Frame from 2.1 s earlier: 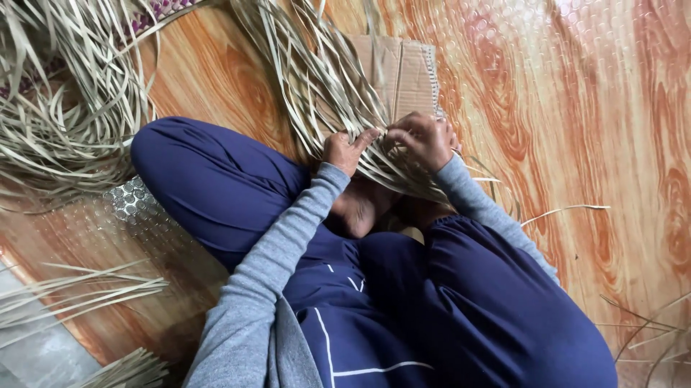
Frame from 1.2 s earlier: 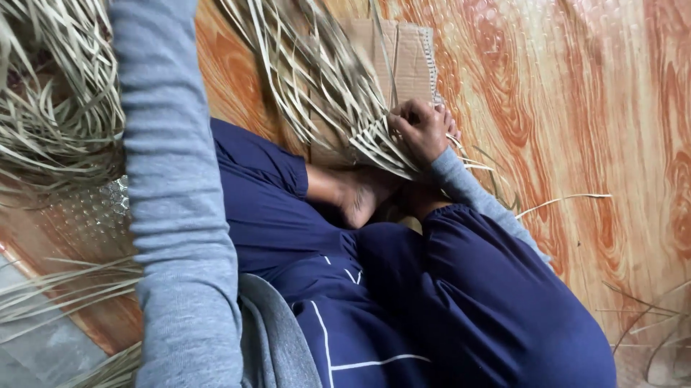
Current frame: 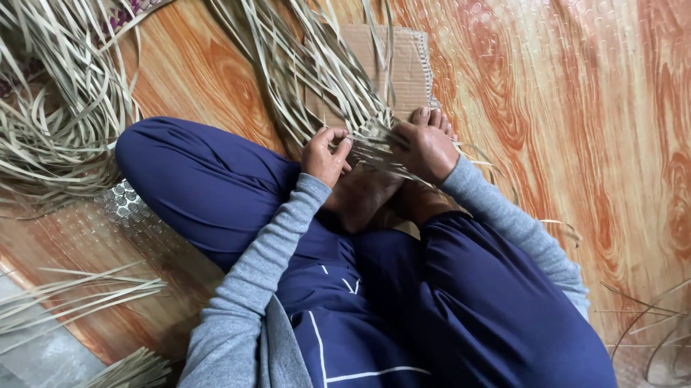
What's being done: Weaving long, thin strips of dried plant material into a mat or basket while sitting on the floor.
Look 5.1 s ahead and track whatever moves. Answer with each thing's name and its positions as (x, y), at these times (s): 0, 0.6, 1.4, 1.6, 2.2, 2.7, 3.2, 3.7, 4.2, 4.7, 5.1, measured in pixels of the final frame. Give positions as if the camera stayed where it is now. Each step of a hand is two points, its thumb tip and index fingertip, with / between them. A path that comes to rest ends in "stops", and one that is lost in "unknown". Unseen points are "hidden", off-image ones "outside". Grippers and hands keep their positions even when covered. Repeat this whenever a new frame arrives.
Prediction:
partly woven mat of dried strips: (370, 135) (373, 136) (376, 135) (377, 133) (374, 140) (368, 141) (369, 140) (375, 140) (362, 135) (362, 135) (356, 132)
left hand: (348, 140)/(348, 137) (359, 132)/(349, 134) (365, 134)/(350, 140) (359, 139)/(352, 139) (367, 123)/(343, 134) (370, 133)/(353, 131) (360, 141)/(346, 140) (363, 157)/(356, 157) (352, 159)/(361, 156) (364, 154)/(361, 162) (353, 160)/(356, 157)
right hand: (394, 148)/(395, 129) (387, 111)/(380, 87) (394, 117)/(402, 117) (406, 161)/(414, 151) (397, 172)/(401, 154) (375, 130)/(380, 118) (386, 136)/(386, 130) (393, 123)/(393, 114) (367, 141)/(367, 142) (369, 144)/(366, 140) (362, 153)/(362, 141)

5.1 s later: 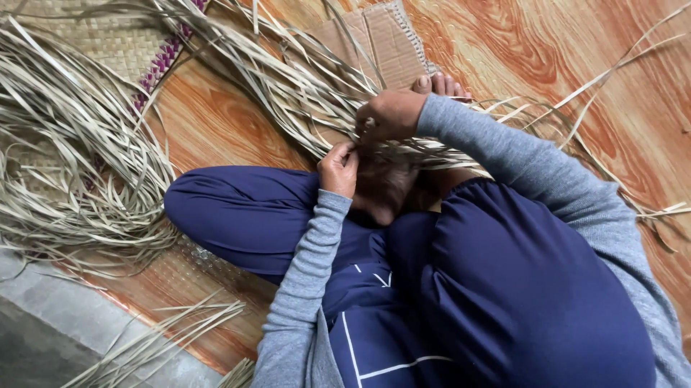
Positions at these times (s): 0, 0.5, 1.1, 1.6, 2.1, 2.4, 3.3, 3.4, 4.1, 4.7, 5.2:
partly woven mat of dried strips: (351, 124) (354, 129) (352, 126) (356, 122) (369, 131) (374, 132) (369, 132) (370, 131) (365, 130) (357, 130) (368, 129)
left hand: (358, 151)/(359, 148) (354, 152)/(353, 148) (356, 159)/(345, 157) (357, 154)/(340, 133) (360, 156)/(356, 141) (356, 157)/(352, 154) (354, 149)/(349, 152) (360, 148)/(355, 150) (344, 131)/(342, 138) (248, 105)/(245, 100) (374, 113)/(361, 121)
right hand: (362, 142)/(361, 130) (368, 132)/(358, 104) (360, 145)/(368, 147) (357, 148)/(367, 146) (372, 126)/(388, 112) (396, 148)/(398, 130) (382, 149)/(389, 137) (384, 150)/(390, 138) (379, 164)/(385, 144) (387, 154)/(383, 141) (380, 160)/(386, 143)

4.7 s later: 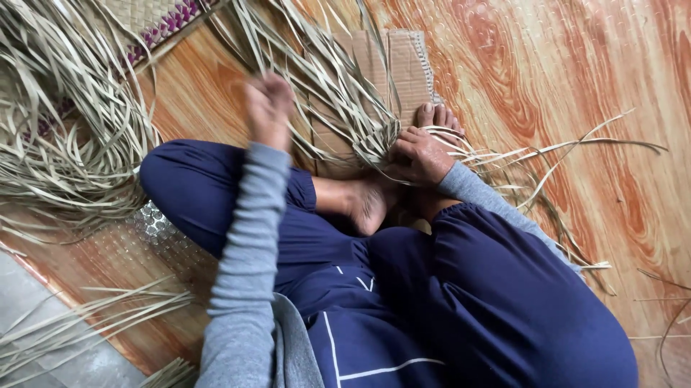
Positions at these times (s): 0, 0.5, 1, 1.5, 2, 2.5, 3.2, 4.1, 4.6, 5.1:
partly woven mat of dried strips: (376, 138) (382, 141) (388, 146) (384, 143) (392, 141) (390, 140) (390, 137) (391, 138) (392, 144) (398, 145)
left hand: (282, 82)/(278, 77) (391, 128)/(373, 133) (363, 118)/(356, 130) (338, 117)/(343, 136) (357, 121)/(358, 132) (361, 132)/(364, 136) (367, 151)/(358, 153) (370, 143)/(361, 172) (368, 150)/(351, 172) (368, 144)/(360, 145)
right hand: (391, 169)/(391, 156) (384, 173)/(393, 159) (394, 149)/(397, 134) (393, 146)/(395, 139) (397, 143)/(394, 134) (389, 154)/(390, 148) (388, 144)/(396, 143) (381, 163)/(396, 158) (393, 153)/(395, 145) (406, 177)/(396, 159)

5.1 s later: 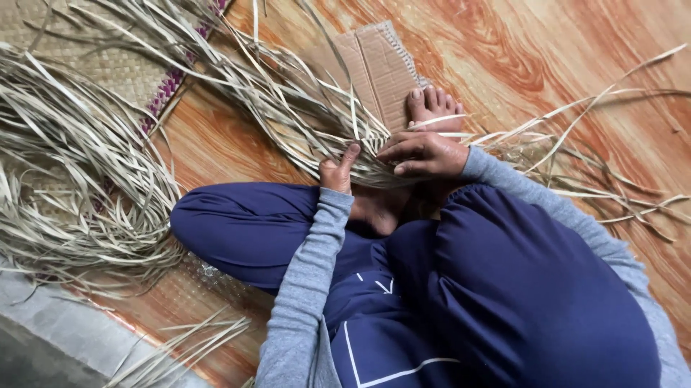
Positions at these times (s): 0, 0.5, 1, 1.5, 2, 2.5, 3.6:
partly woven mat of dried strips: (369, 149) (357, 161) (329, 179) (333, 147) (322, 187) stops
left hand: (359, 148)/(353, 150) (375, 131)/(355, 136) unknown
right hand: (396, 173)/(383, 157) (381, 171)/(384, 131) (395, 142)/(406, 129) (385, 130)/(394, 108) (426, 117)/(424, 83) (456, 108)/(451, 98) (415, 212)/(396, 213)

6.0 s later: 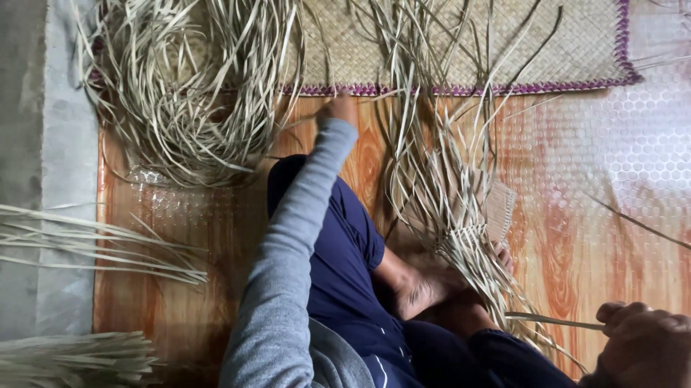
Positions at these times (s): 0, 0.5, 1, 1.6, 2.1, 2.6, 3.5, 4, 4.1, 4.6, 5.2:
long thin dried strips: hidden hidden hidden (486, 233) (506, 265) (485, 225) (412, 192) (407, 191) (405, 191) (427, 203) (483, 207)
left hand: (347, 102)/(344, 103) (355, 55)/(357, 6) (257, 150)/(221, 131) (387, 172)/(380, 185) (452, 261)/(451, 266) (455, 231)/(456, 233) unknown

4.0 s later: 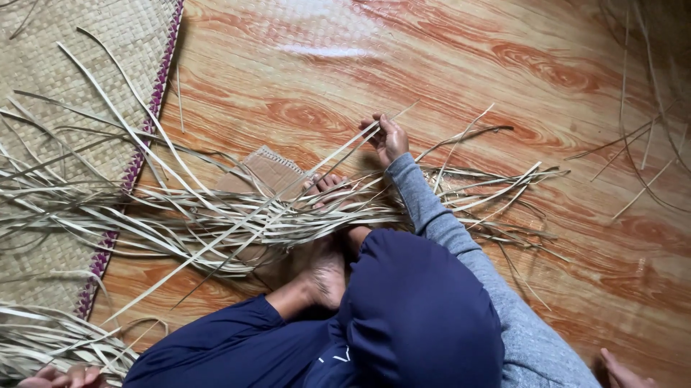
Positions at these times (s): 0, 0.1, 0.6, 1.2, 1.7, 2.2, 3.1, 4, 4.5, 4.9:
long thin dried strips: (259, 216) (259, 216) (264, 220) (257, 206) (263, 202) (269, 212) (246, 237) (269, 226) (275, 221) (276, 214)
right hand: (386, 115)/(378, 115) (391, 113)/(384, 113) (422, 99)/(415, 97) (269, 211)/(260, 205) (265, 205)/(266, 202) (276, 202)/(276, 206) (281, 201)/(282, 199) (275, 215)/(273, 207) (281, 207)/(279, 200) (279, 193)/(277, 188)

